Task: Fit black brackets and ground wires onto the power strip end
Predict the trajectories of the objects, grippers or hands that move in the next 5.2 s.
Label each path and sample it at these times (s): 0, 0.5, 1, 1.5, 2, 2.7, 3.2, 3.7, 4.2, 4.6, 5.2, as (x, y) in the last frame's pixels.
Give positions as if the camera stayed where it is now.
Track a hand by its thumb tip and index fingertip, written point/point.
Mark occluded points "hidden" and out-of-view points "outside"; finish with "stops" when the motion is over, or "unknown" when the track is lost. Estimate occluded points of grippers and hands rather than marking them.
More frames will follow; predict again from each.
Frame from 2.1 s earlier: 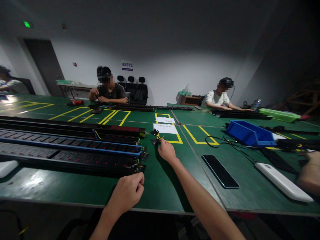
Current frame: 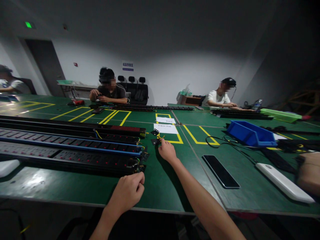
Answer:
right hand: (162, 146)/(161, 140) (162, 147)/(161, 141) (161, 146)/(162, 144) (160, 147)/(161, 146) (158, 144)/(162, 148) (161, 143)/(162, 147) (162, 141)/(163, 141) stops

